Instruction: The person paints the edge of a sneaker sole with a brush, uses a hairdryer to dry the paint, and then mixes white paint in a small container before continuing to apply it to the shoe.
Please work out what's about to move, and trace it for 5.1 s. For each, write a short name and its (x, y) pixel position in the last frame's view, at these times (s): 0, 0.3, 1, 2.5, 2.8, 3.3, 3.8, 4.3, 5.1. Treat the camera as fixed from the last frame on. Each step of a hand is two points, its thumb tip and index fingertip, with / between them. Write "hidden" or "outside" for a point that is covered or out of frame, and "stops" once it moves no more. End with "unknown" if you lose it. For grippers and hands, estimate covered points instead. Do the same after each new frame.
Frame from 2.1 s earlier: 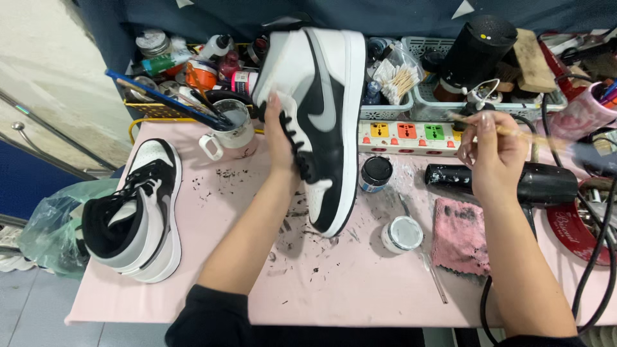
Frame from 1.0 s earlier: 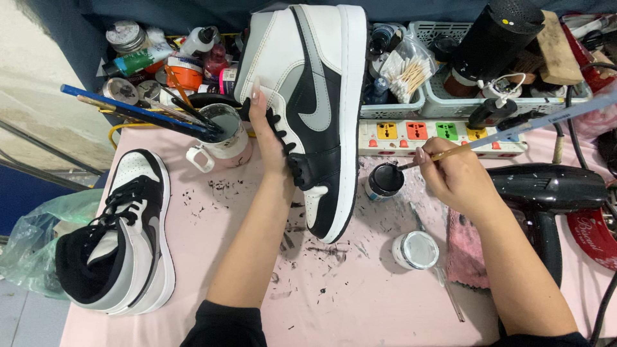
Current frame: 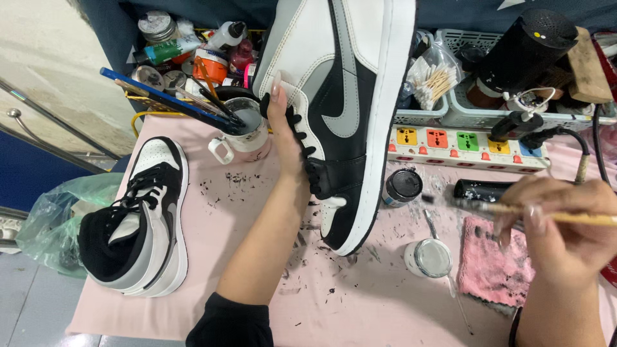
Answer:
black, white and grey high-top sneaker: (341, 116) (335, 114) (313, 110) stops
long wooden paintbrush with blue end: (550, 216) (530, 262) (444, 299) (436, 299) (435, 299) (435, 297) (438, 298) (434, 301) (433, 302)
left hand: (268, 98)/(283, 82) (264, 87)/(322, 69) (236, 86)/(259, 63) (237, 78)/(301, 55) (233, 80)/(274, 58) (236, 79)/(274, 56) (235, 80)/(263, 55) (236, 83)/(262, 60) (236, 80)/(295, 55)
right hand: (533, 207)/(540, 204) (518, 250)/(537, 243) (436, 303)/(452, 293) (430, 292)/(442, 288) (430, 291)/(444, 288) (429, 293)/(442, 291) (428, 295)/(445, 290) (425, 301)/(439, 291) (426, 297)/(439, 293)

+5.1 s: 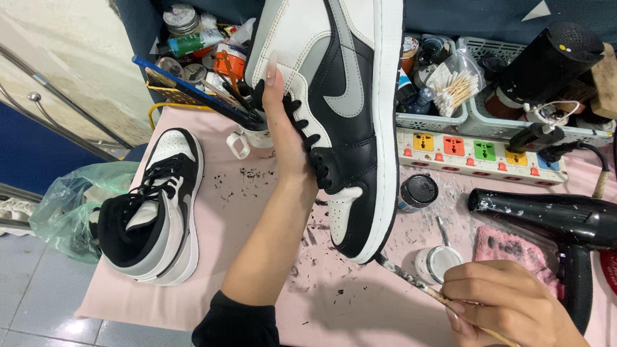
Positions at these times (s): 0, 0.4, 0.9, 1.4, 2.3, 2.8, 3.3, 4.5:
black, white and grey high-top sneaker: (343, 108) (344, 107) (344, 107) (346, 117) (367, 134) (377, 145) (382, 146) (380, 149)
long wooden paintbrush with blue end: (453, 307) (457, 304) (463, 309) (560, 242) (502, 302) (503, 297) (486, 304) (481, 308)
left hand: (272, 74)/(330, 53) (273, 72)/(335, 52) (273, 69)/(327, 50) (260, 93)/(282, 67) (273, 108)/(286, 82) (285, 114)/(297, 91) (287, 113)/(310, 94) (286, 112)/(309, 94)
right hand: (445, 303)/(461, 299) (446, 299)/(463, 295) (459, 319)/(475, 306) (566, 260)/(563, 250) (499, 296)/(500, 304) (499, 295)/(503, 300) (476, 300)/(491, 305) (474, 305)/(506, 304)

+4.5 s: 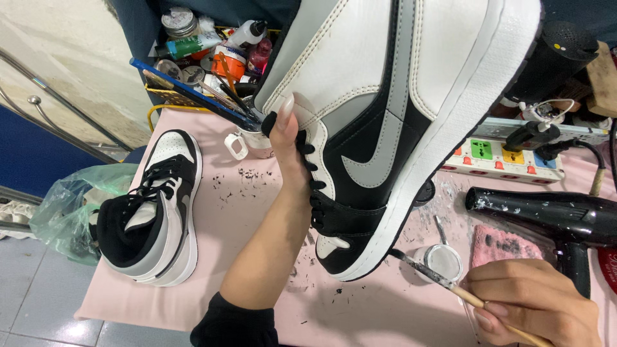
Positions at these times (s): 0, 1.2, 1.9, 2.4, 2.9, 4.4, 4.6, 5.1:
black, white and grey high-top sneaker: (379, 148) (383, 149) (384, 149) (384, 149) (384, 148) (363, 127) stops
long wooden paintbrush with blue end: (480, 306) (486, 294) (482, 296) (481, 296) (486, 295) (485, 304) (479, 306) (477, 301)
left hand: (285, 112)/(307, 94) (288, 114)/(313, 93) (289, 114)/(317, 93) (291, 114)/(315, 93) (290, 114)/(315, 93) (271, 96)/(296, 76) (274, 89)/(311, 74) (274, 91)/(304, 69)
right hand: (473, 303)/(504, 302) (476, 296)/(503, 287) (477, 296)/(507, 289) (476, 296)/(506, 293) (478, 297)/(507, 289) (478, 303)/(505, 305) (471, 299)/(503, 299) (464, 296)/(492, 297)

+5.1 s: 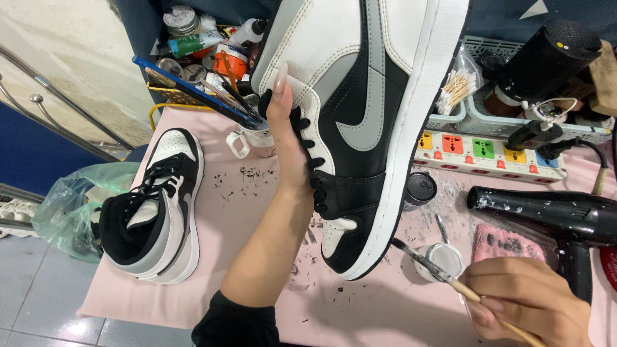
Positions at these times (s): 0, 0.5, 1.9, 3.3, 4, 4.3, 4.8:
black, white and grey high-top sneaker: (362, 125) (363, 127) (375, 142) (390, 152) (377, 142) (377, 141) (388, 149)
long wooden paintbrush with blue end: (476, 299) (472, 307) (495, 298) (506, 328) (520, 314) (553, 278) (561, 204)
left hand: (273, 88)/(304, 67) (274, 94)/(298, 72) (282, 113)/(302, 94) (357, 87)/(375, 89) (339, 78)/(363, 78) (333, 75)/(357, 71) (348, 86)/(368, 75)
right hand: (463, 294)/(492, 295) (467, 308)/(490, 303) (491, 297)/(510, 301) (502, 329)/(501, 314) (508, 313)/(528, 304) (535, 276)/(544, 270) (503, 193)/(507, 187)

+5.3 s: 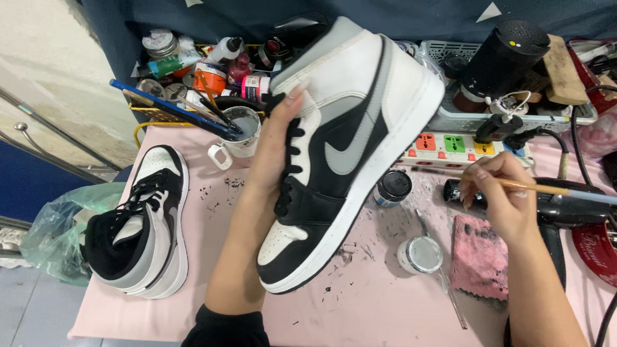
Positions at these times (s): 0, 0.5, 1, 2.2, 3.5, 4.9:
black, white and grey high-top sneaker: (345, 154) (340, 150) (343, 151) (359, 151) stops
long wooden paintbrush with blue end: (535, 188) (508, 212) (507, 214) (544, 238) (457, 285) (447, 293)
left hand: (292, 97)/(314, 85) (283, 98)/(300, 80) (288, 95)/(308, 84) (276, 107)/(317, 95) (263, 119)/(301, 104) (262, 120)/(294, 101)
right hand: (476, 170)/(480, 179) (452, 192)/(459, 196) (449, 192)/(455, 197) (608, 252)/(569, 233) (460, 287)/(469, 287) (447, 294)/(457, 291)

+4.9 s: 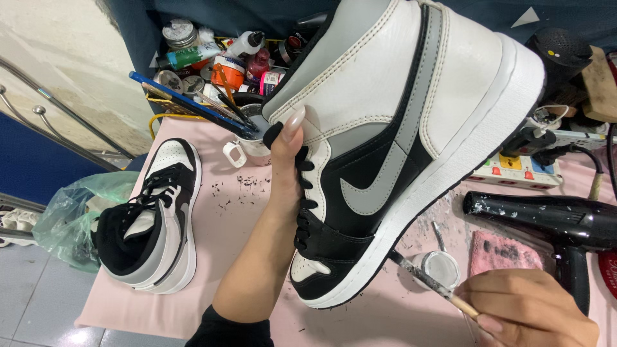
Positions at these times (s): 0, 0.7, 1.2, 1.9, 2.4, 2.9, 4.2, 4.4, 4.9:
long wooden paintbrush with blue end: (472, 312) (475, 314) (478, 313) (475, 311) (475, 315) (471, 317) (495, 295) (487, 304) (486, 306)
left hand: (292, 121)/(323, 102) (291, 120)/(326, 104) (290, 118)/(321, 101) (289, 123)/(318, 105) (291, 127)/(319, 109) (292, 128)/(309, 109) (295, 129)/(319, 112) (296, 131)/(323, 112) (298, 131)/(328, 113)
right hand: (472, 312)/(483, 311) (478, 317)/(478, 307) (480, 315)/(486, 310) (475, 317)/(482, 312) (480, 317)/(484, 313) (477, 322)/(484, 314) (498, 305)/(502, 298) (495, 306)/(507, 300) (484, 309)/(493, 306)

